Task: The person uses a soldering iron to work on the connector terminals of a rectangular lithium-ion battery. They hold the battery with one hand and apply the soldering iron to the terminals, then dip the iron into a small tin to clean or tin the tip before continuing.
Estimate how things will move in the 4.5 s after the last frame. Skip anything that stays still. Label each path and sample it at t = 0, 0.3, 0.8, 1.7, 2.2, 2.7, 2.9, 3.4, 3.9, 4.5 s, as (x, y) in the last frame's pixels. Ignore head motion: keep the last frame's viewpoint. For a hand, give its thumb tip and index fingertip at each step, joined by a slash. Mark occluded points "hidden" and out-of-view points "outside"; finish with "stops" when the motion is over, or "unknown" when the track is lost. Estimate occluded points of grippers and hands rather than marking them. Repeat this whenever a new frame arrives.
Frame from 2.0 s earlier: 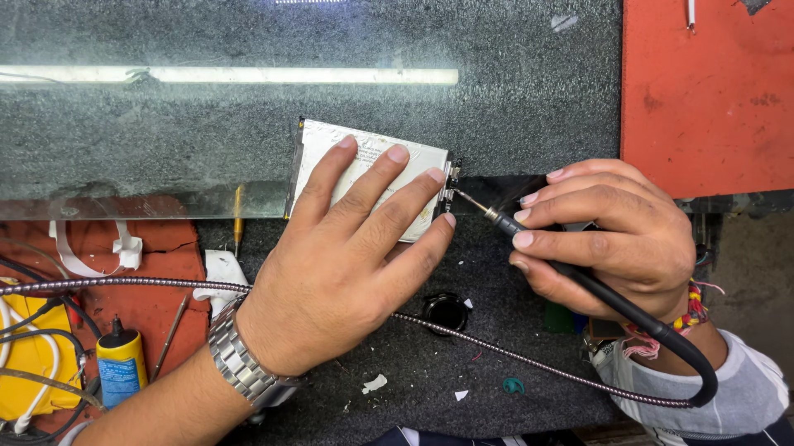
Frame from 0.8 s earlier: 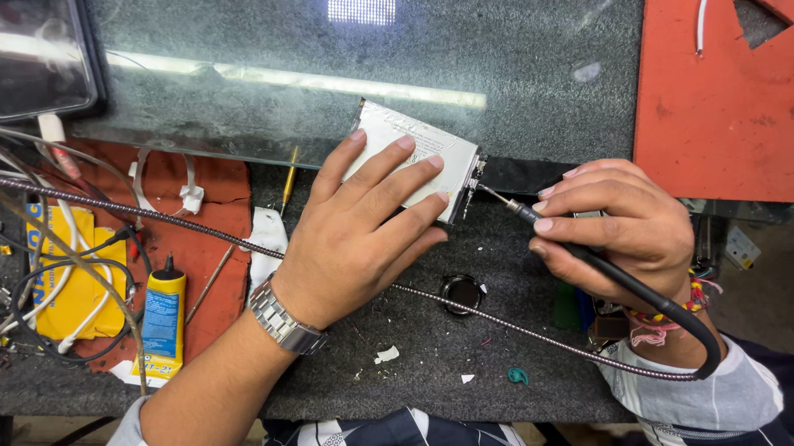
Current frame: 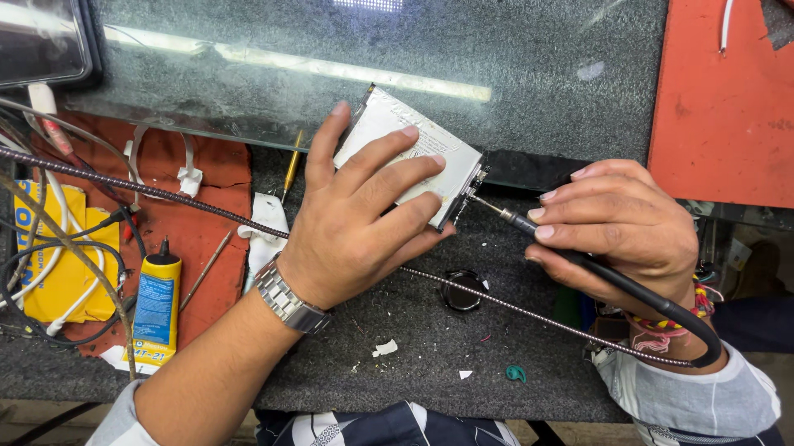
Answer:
silver lithium-ion battery: (408, 157) (410, 156) (408, 154) (407, 142) (409, 141) (409, 139) stops
black soldering iron: (573, 254) (576, 256) (576, 255) (574, 251) (571, 250) (569, 251) (570, 251) (571, 247) (584, 241) (583, 234)
left hand: (444, 230)/(426, 207) (440, 223)/(450, 215) (450, 227)/(455, 223) (438, 223)/(449, 217) (440, 220)/(450, 216) (436, 219)/(449, 213) (428, 220)/(438, 217) (427, 214)/(433, 212) (435, 246)/(469, 222) (273, 90)/(236, 39)
right hand: (531, 252)/(545, 231) (532, 253)/(548, 233) (532, 254)/(549, 233) (529, 246)/(546, 226) (527, 247)/(544, 227) (527, 247)/(544, 227) (527, 247)/(544, 227) (529, 243)/(548, 222) (538, 233)/(560, 208) (540, 226)/(567, 202)

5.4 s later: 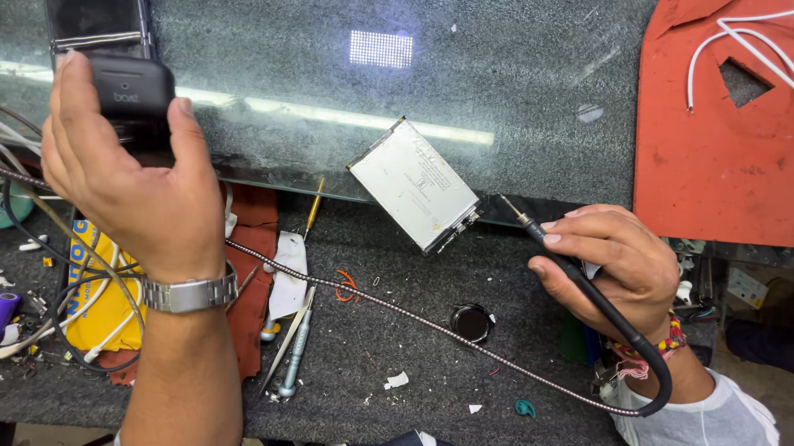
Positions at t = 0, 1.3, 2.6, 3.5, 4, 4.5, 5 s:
black soldering iron: (574, 274) (571, 282) (572, 299) (563, 301) stops
left hand: (181, 135)/(87, 70) (430, 246)/(444, 215) (442, 266)/(447, 256) (435, 264)/(443, 256) stops
right hand: (531, 261)/(553, 240) (536, 279)/(553, 254) (542, 297)/(549, 279) (529, 296)/(541, 277) (527, 293)/(539, 279) (529, 292)/(539, 277) (523, 296)/(536, 279)

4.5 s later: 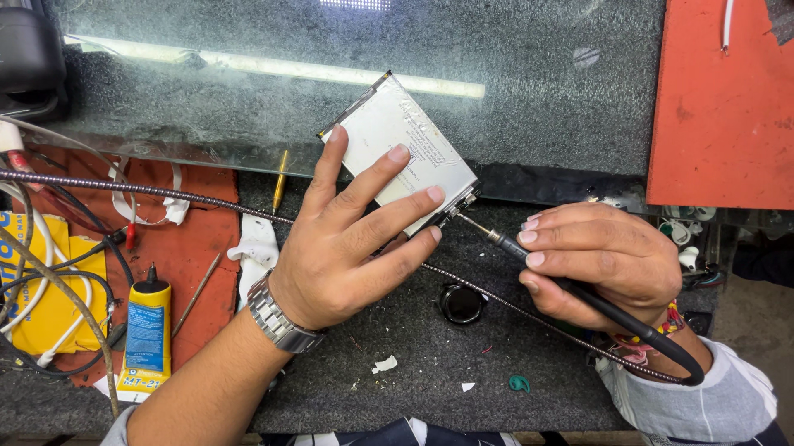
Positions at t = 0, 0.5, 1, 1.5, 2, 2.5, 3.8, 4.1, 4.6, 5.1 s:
black soldering iron: (561, 280) (557, 280) (560, 281) (572, 276) (554, 279) (541, 276) stops
right hand: (525, 271)/(537, 256) (519, 275)/(533, 258) (520, 270)/(536, 255) (534, 265)/(552, 251) (513, 276)/(532, 257) (507, 271)/(526, 256) stops

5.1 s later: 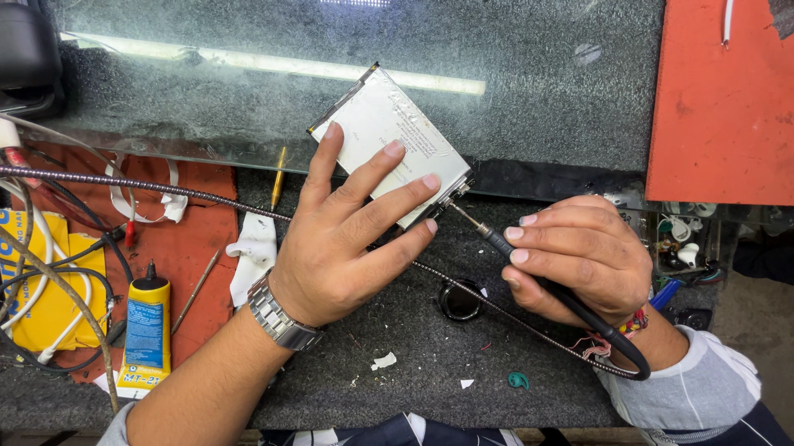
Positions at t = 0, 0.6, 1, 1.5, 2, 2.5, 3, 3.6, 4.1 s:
left hand: (416, 238)/(423, 232) (417, 237)/(430, 226) (429, 233)/(425, 226) (434, 230)/(426, 223) (435, 230)/(426, 225) (434, 232)/(426, 225) (430, 235)/(426, 227) stops

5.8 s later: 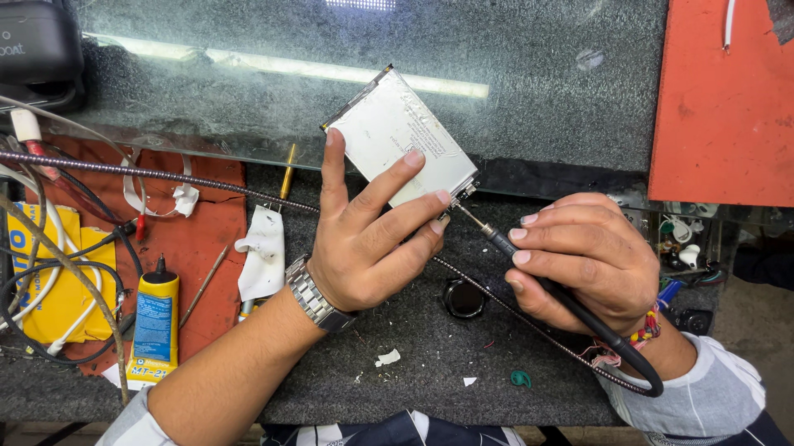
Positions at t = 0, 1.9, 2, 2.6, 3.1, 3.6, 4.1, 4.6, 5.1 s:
black soldering iron: (541, 276) (543, 278) (543, 278) (542, 277) (541, 276) (546, 275) (557, 271) (556, 269) (561, 275)
left hand: (437, 224)/(426, 239) (438, 222)/(421, 245) (440, 223)/(422, 246) (433, 229)/(439, 225) (442, 234)/(442, 223) (440, 231)/(443, 220) (437, 230)/(443, 219) (441, 222)/(446, 210) (424, 222)/(439, 208)

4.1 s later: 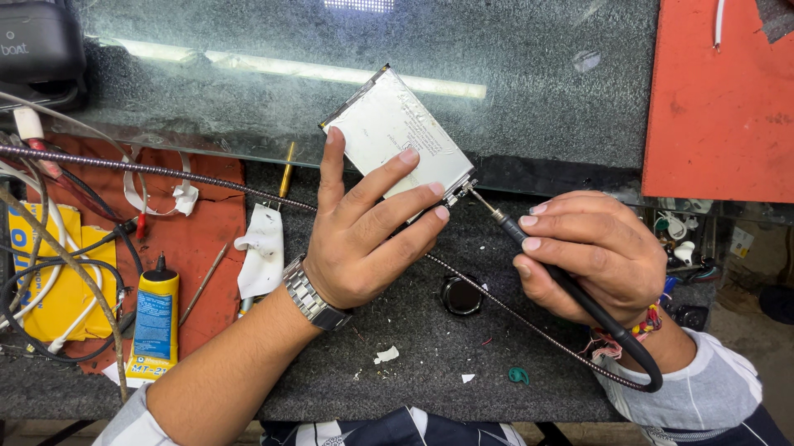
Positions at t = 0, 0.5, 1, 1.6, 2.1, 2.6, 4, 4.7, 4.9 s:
black soldering iron: (552, 268) (551, 266) (555, 271) (562, 274) (561, 274) (570, 266) stops
left hand: (434, 227)/(440, 216) (437, 219)/(442, 208) (421, 219)/(435, 205) (447, 210)/(447, 199) (452, 210)/(449, 197) (473, 204)/(450, 191) (469, 202)/(450, 189) (467, 200)/(454, 193) (462, 202)/(454, 193)
right hand: (515, 253)/(533, 241) (514, 251)/(531, 241) (516, 257)/(535, 245) (523, 259)/(543, 245) (524, 260)/(542, 246) (536, 250)/(554, 236) (533, 256)/(548, 239) stops

